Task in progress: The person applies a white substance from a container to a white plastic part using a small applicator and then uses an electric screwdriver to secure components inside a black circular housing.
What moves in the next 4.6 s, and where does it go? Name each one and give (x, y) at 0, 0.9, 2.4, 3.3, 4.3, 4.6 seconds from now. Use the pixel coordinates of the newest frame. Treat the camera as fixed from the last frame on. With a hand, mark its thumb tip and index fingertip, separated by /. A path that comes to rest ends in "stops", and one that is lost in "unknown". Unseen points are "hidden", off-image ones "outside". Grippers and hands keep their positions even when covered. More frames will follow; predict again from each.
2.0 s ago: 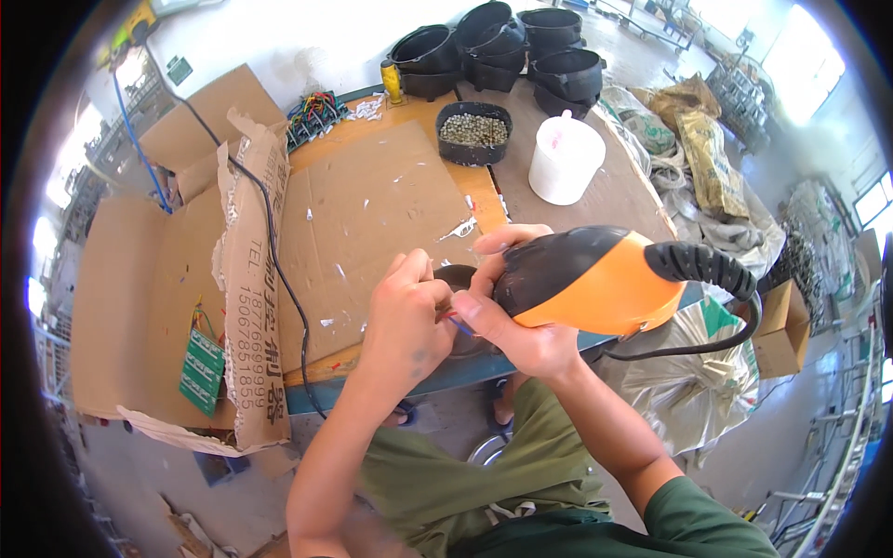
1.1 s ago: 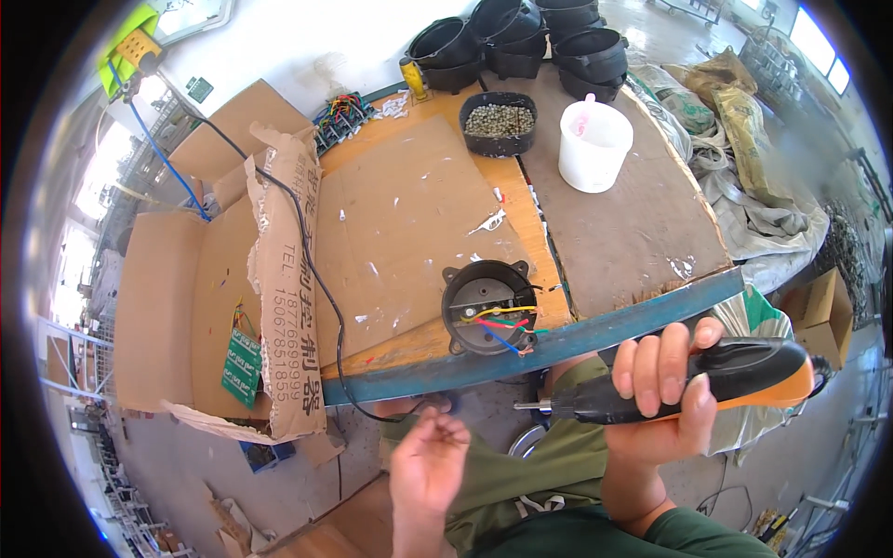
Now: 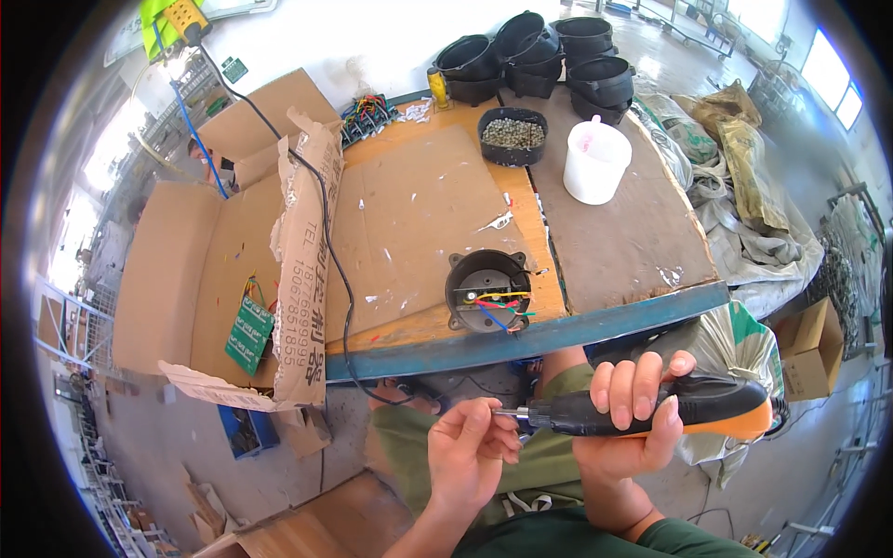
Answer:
orange and black electric screwdriver: (659, 407) (617, 341) (606, 352) (581, 317) (558, 275) (533, 268)
black circular housing with wires: (488, 292) (495, 295) (489, 293) (483, 286) (477, 297) (470, 306)
left hand: (474, 403)/(494, 405) (516, 339)/(458, 256) (501, 330)/(473, 291) (498, 322)/(479, 292) (495, 313)/(474, 285) (499, 315)/(470, 293)
right hand: (668, 405)/(682, 363) (527, 310)/(568, 272) (511, 310)/(557, 280) (482, 288)/(516, 259) (463, 277)/(486, 254) (452, 285)/(471, 260)

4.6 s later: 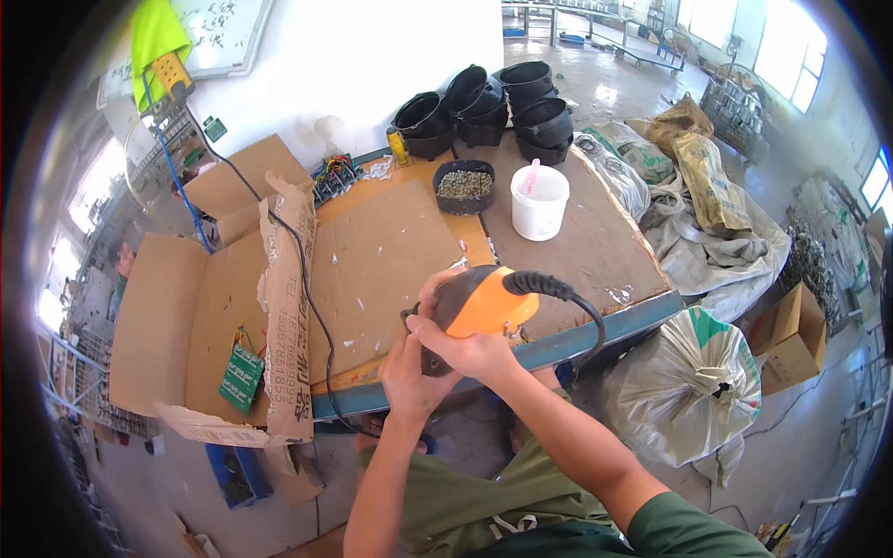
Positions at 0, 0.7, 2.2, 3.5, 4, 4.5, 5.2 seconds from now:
orange and black electric screwdriver: (479, 303) (398, 293) (396, 309) (485, 295) (486, 306) (485, 301) (442, 308)
black circular housing with wires: (433, 342) (426, 361) hidden (430, 348) (427, 348) (429, 348) (432, 355)
right hand: (412, 323)/(426, 301) (383, 339)/(384, 313) (380, 350)/(356, 297) (409, 335)/(408, 300) (410, 344)/(405, 305) (408, 342)/(406, 304) (395, 342)/(393, 316)

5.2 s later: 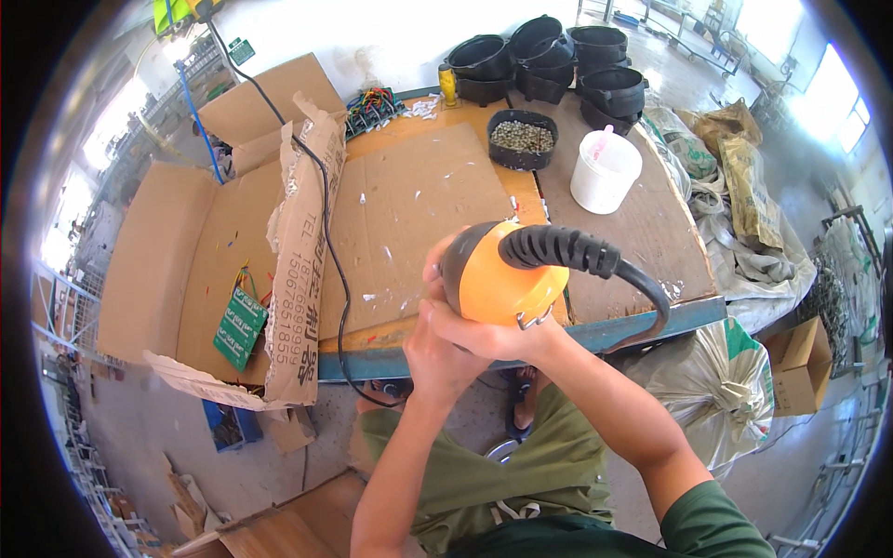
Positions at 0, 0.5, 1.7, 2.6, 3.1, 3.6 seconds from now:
orange and black electric screwdriver: (500, 275) (489, 260) (631, 275) (613, 253) (597, 246) (679, 342)
black circular housing with wires: (468, 324) (469, 330) (488, 298) (487, 295) (488, 295) (483, 300)
left hand: (492, 319)/(469, 294) (503, 323)/(467, 290) (514, 323)/(447, 267) (515, 324)/(448, 263) (513, 325)/(448, 262) (508, 331)/(442, 272)
right hand: (435, 308)/(438, 276) (426, 306)/(427, 269) (521, 284)/(542, 230) (517, 266)/(538, 220) (507, 265)/(525, 229) (547, 346)/(592, 278)

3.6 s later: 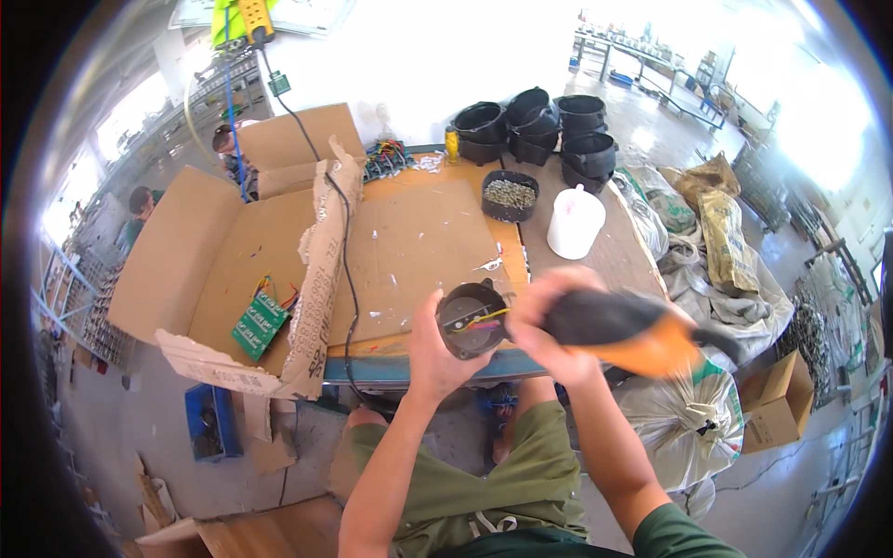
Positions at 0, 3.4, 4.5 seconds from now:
orange and black electric screwdriver: (614, 329) (591, 315) (590, 325)
green circuit board with colored wires: (254, 338) (254, 338) (403, 391)
green circuit board with colored wires: (266, 312) (266, 312) (433, 374)
right hand: (518, 334)/(548, 285) (595, 285)/(548, 295) (461, 358)/(448, 359)

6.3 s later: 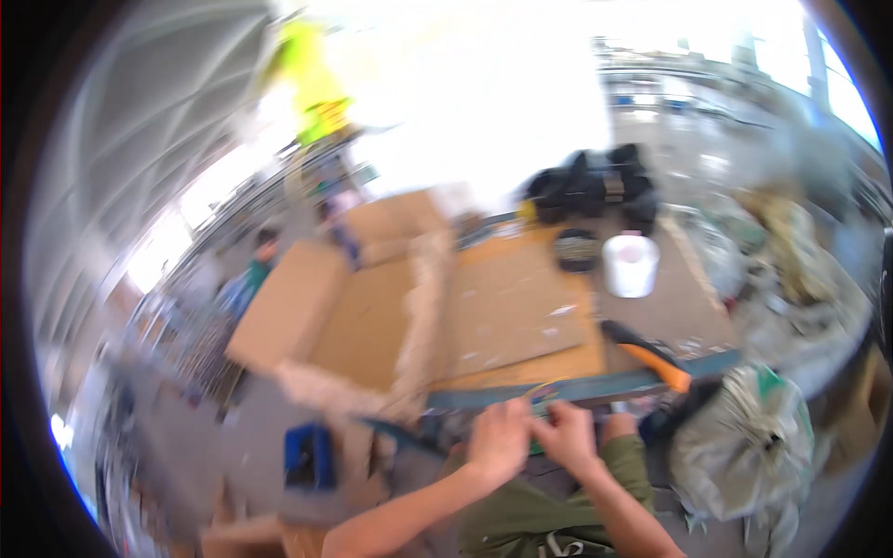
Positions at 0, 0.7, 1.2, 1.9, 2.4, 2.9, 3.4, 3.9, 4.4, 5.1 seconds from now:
green circuit board with colored wires: hidden hidden hidden hidden hidden hidden hidden hidden (429, 364) (364, 372)
green circuit board with colored wires: (537, 425) (506, 417) (508, 423) (518, 427) (530, 423) (530, 418) (530, 424) (574, 412) (636, 404) (584, 438)
left hand: (519, 434)/(520, 409) (488, 450)/(504, 408) (489, 455)/(505, 413) (501, 452)/(509, 419) (514, 437)/(523, 405) (513, 431)/(526, 398) (519, 429)/(538, 391) (548, 414)/(548, 393) (434, 374)/(413, 335) (545, 417)/(530, 396)
right hand: (530, 420)/(552, 425) (517, 418)/(533, 426) (516, 424)/(532, 430) (521, 429)/(540, 435) (537, 419)/(554, 428) (540, 413)/(555, 423) (544, 411)/(559, 408) (572, 408)/(587, 409) (650, 384)/(638, 383) (594, 406)/(557, 431)

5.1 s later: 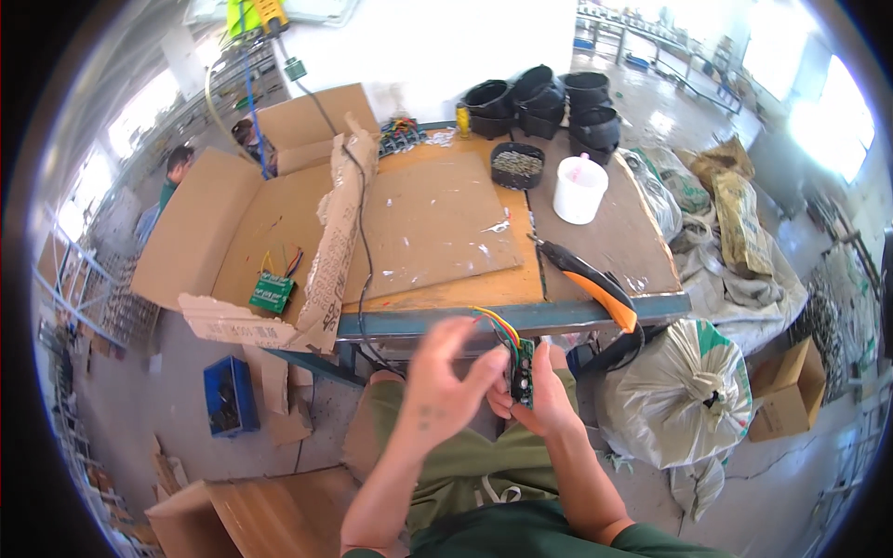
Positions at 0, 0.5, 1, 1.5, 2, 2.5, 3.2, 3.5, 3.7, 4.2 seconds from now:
green circuit board with colored wires: (523, 374) (508, 375) (525, 360) (561, 353) (497, 297) (538, 189) (547, 199) (524, 232) (502, 265) (482, 313)
white plastic container: (579, 190) (579, 190) (579, 190) (579, 190) (579, 190) (579, 190) (571, 181) (545, 197) (525, 222) (508, 256)
small pink applicator: (580, 167) (580, 167) (580, 167) (580, 167) (580, 167) (577, 179) (571, 186) (559, 196) (555, 235) (515, 280)
left hand: (483, 348)/(464, 323) (485, 354)/(492, 353) (506, 393)/(506, 378) (504, 416)/(515, 385) (522, 310)/(525, 286) (575, 213)/(549, 176) (576, 214)/(558, 170) (551, 238)/(530, 193) (538, 262)/(503, 223) (513, 294)/(483, 265)
right hand: (539, 339)/(495, 365) (514, 347)/(496, 360) (527, 344)/(514, 350) (551, 362)/(545, 342) (572, 251)/(575, 217) (580, 161)/(583, 160) (594, 192)/(596, 193) (589, 211)/(587, 206) (580, 243)/(585, 233) (548, 296)/(561, 304)

